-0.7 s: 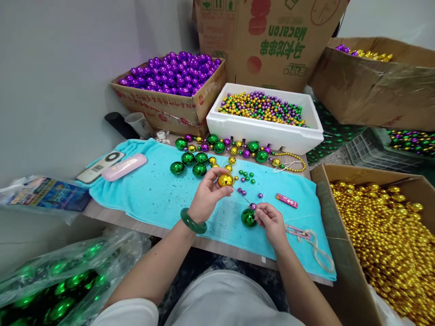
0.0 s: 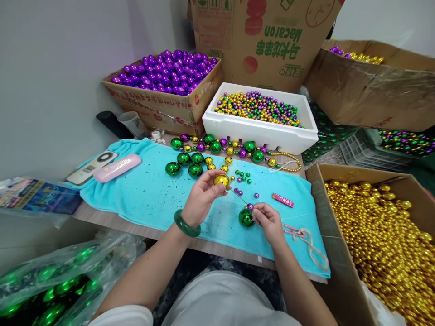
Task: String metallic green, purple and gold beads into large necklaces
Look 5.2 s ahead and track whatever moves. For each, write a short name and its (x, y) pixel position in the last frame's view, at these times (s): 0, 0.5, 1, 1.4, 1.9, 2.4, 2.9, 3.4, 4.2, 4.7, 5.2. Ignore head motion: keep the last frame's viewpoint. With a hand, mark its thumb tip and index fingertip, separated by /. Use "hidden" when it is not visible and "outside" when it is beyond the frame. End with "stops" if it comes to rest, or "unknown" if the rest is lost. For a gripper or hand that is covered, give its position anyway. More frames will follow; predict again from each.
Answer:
long needle with thread: (242, 199) (254, 209) (258, 207) (262, 205) (240, 183) (238, 183) (237, 171) (240, 179) (252, 204) (253, 204) (219, 179)
large gold bead: (222, 182) (244, 197) (250, 193) (255, 189) (246, 190) (245, 191) (250, 190) (249, 191) (241, 193) (243, 194) (227, 199)
small green bead: hidden hidden hidden (236, 165) (223, 162) (221, 164) (245, 182) (243, 184) (234, 186) (236, 187) hidden
large purple bead: hidden hidden hidden hidden hidden hidden (218, 180) (217, 167) (213, 166) (222, 172) (225, 189)
left hand: (225, 184)/(223, 174) (237, 198)/(238, 180) (240, 173)/(242, 175) (237, 163)/(239, 162) (221, 162)/(223, 158) (224, 166)/(220, 157) (219, 168)/(219, 164) (224, 170)/(223, 165) (216, 164)/(212, 160) (225, 180)/(221, 163) (217, 166)/(221, 168)
right hand: (252, 209)/(252, 211) (253, 208)/(252, 209) (259, 207)/(257, 208) (265, 203)/(263, 205) (257, 203)/(257, 206) (256, 203)/(256, 205) (257, 202)/(257, 203) (257, 204)/(257, 206) (252, 203)/(253, 207) (251, 202)/(252, 206) (242, 203)/(241, 199)

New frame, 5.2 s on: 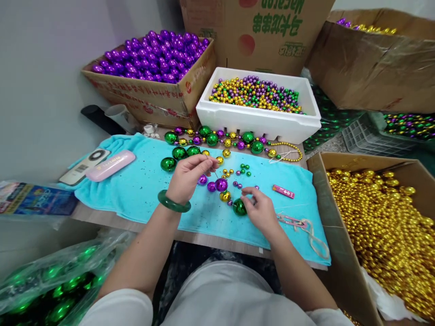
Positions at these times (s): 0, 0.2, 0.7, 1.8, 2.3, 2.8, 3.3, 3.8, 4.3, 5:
long needle with thread: (215, 174) (219, 177) (225, 169) (223, 183) (222, 184) (219, 185) (217, 187) (218, 186) (220, 187) (224, 191)
large purple bead: (222, 185) (222, 189) (224, 193) (235, 192) (234, 193) hidden hidden hidden hidden hidden
large green bead: (168, 164) (168, 164) (168, 164) (168, 164) (168, 164) (164, 162) (180, 159) (188, 160) (194, 168) (198, 174)
left hand: (213, 160)/(217, 163) (217, 156)/(220, 156) (208, 147)/(216, 147) (195, 158)/(196, 153) (187, 154)/(185, 141) (174, 161)/(166, 157) (175, 152)/(176, 154) (192, 166)/(175, 149) (198, 175)/(180, 150) (209, 188)/(176, 155)
right hand: (241, 197)/(241, 193) (236, 186)/(233, 177) (228, 184)/(228, 185) (236, 198)/(234, 198) (234, 197)/(234, 197) (231, 200)/(230, 201) stops

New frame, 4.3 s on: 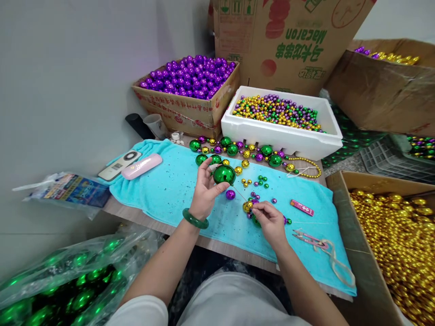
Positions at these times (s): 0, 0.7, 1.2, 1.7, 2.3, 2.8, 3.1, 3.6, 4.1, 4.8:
long needle with thread: (242, 197) (246, 200) (244, 200) (250, 204) (230, 189) (175, 203) (236, 195) (353, 181) stops
partly strung bead necklace: (256, 219) (256, 220) (255, 220) (259, 216) (276, 221) (274, 221) (271, 207) (269, 196) stops
large gold bead: (247, 206) (246, 208) (245, 208) hidden hidden hidden hidden (251, 190) stops
large purple bead: hidden hidden hidden (240, 215) (248, 209) (255, 204) (260, 200) stops
large green bead: (224, 176) (229, 182) (227, 183) (241, 197) (234, 204) (237, 197) (239, 194) (232, 192) (230, 202) (221, 197)
left hand: (229, 183)/(213, 159) (240, 195)/(214, 163) (237, 196)/(216, 165) (237, 196)/(237, 184) (226, 181)/(226, 178) unknown
right hand: (253, 209)/(251, 210) (251, 209)/(252, 210) (251, 211)/(251, 213) (246, 210)/(249, 206) (232, 199)/(227, 199) (201, 217)/(194, 219) (219, 246)/(217, 247) (312, 240)/(301, 239) (266, 249)/(261, 251) (330, 221)/(325, 221)

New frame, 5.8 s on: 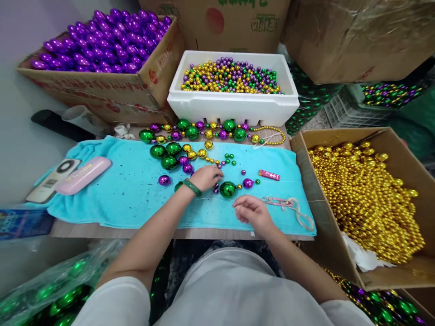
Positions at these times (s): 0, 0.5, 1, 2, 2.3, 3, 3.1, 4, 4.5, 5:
long needle with thread: (240, 163) (228, 168) (218, 172) (216, 186) (216, 184) (225, 179) stops
partly strung bead necklace: (228, 189) (228, 178) stops
small purple bead: hidden hidden (192, 160) (184, 164) (185, 164) (232, 186) stops
large gold bead: hidden hidden (162, 154) (162, 154) (162, 154) hidden hidden (176, 152) (182, 157) (179, 159)
left hand: (220, 178)/(223, 177) (217, 189)/(221, 186) (190, 160)/(192, 155) (182, 164)/(183, 159) (182, 164)/(182, 158) (204, 158)/(207, 151) (205, 157)/(207, 150) (189, 154)/(187, 148) (203, 163)/(193, 152) (197, 161)/(191, 153)
right hand: (237, 204)/(236, 204) (226, 191)/(226, 190) (233, 199)/(231, 198) (231, 200)/(230, 202) (232, 199)/(230, 202) (233, 192)/(235, 192) stops

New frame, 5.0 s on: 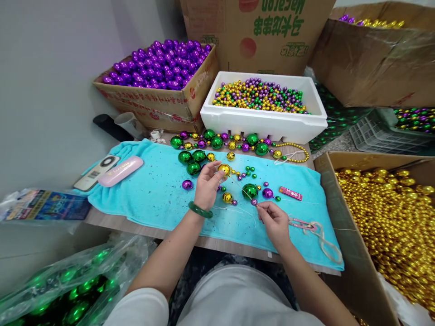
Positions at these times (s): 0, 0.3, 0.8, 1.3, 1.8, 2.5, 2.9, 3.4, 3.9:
long needle with thread: (245, 192) (245, 192) (247, 194) (249, 171) (253, 170) (223, 183) (225, 185) (228, 172) (229, 175)
small purple bead: (254, 202) (255, 203) (254, 201) (270, 198) (270, 198) (245, 203) (243, 202) (250, 198) (249, 197)
large gold bead: (224, 171) (224, 172) (234, 178) (266, 187) (264, 187) (230, 196) (228, 195) (238, 192) (238, 190)
small green bead: hidden hidden hidden hidden hidden (205, 167) (211, 172) (237, 183) (236, 182)
left hand: (225, 172)/(220, 163) (226, 175)/(219, 162) (235, 182)/(230, 166) (234, 171)/(236, 174) (247, 167)/(251, 165) (203, 166)/(209, 163) (210, 173)/(214, 169) (212, 177)/(214, 175) (217, 177)/(217, 170)
right hand: (258, 207)/(257, 211) (258, 207)/(257, 209) (257, 205)/(257, 207) (271, 202)/(270, 205) (271, 204)/(270, 206) (248, 208)/(248, 211) (246, 208)/(246, 211) (251, 201)/(252, 203) (251, 202)/(253, 204)

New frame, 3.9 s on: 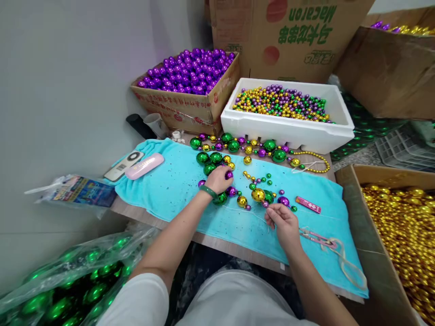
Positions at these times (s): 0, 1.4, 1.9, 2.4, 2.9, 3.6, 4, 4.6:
long needle with thread: (245, 179) (245, 191) (246, 191) (251, 196) (249, 200) stops
small purple bead: (265, 204) (264, 209) (267, 210) (268, 210) (265, 215) (268, 212) (264, 215) (263, 215)
large gold bead: (258, 195) (256, 201) (259, 202) (261, 204) (258, 209) (261, 207) (258, 209) (258, 210)
small green bead: (252, 187) (248, 194) (251, 195) (254, 198) (252, 203) (254, 202) (253, 203) (252, 206)
large purple bead: (229, 175) (233, 179) (236, 181) (239, 187) (239, 191) stops
left hand: (232, 180)/(233, 173) (230, 176)/(225, 164) (235, 182)/(231, 169) (240, 192)/(235, 170) (241, 196)/(239, 178) (246, 199)/(245, 185) (245, 198)/(245, 185) (244, 195)/(245, 183)
right hand: (267, 208)/(268, 211) (267, 213)/(268, 215) (269, 213)/(270, 216) (269, 212)/(269, 213) (264, 216)/(264, 217) (268, 214)/(267, 216) (264, 216)/(264, 218) (263, 217)/(263, 219)

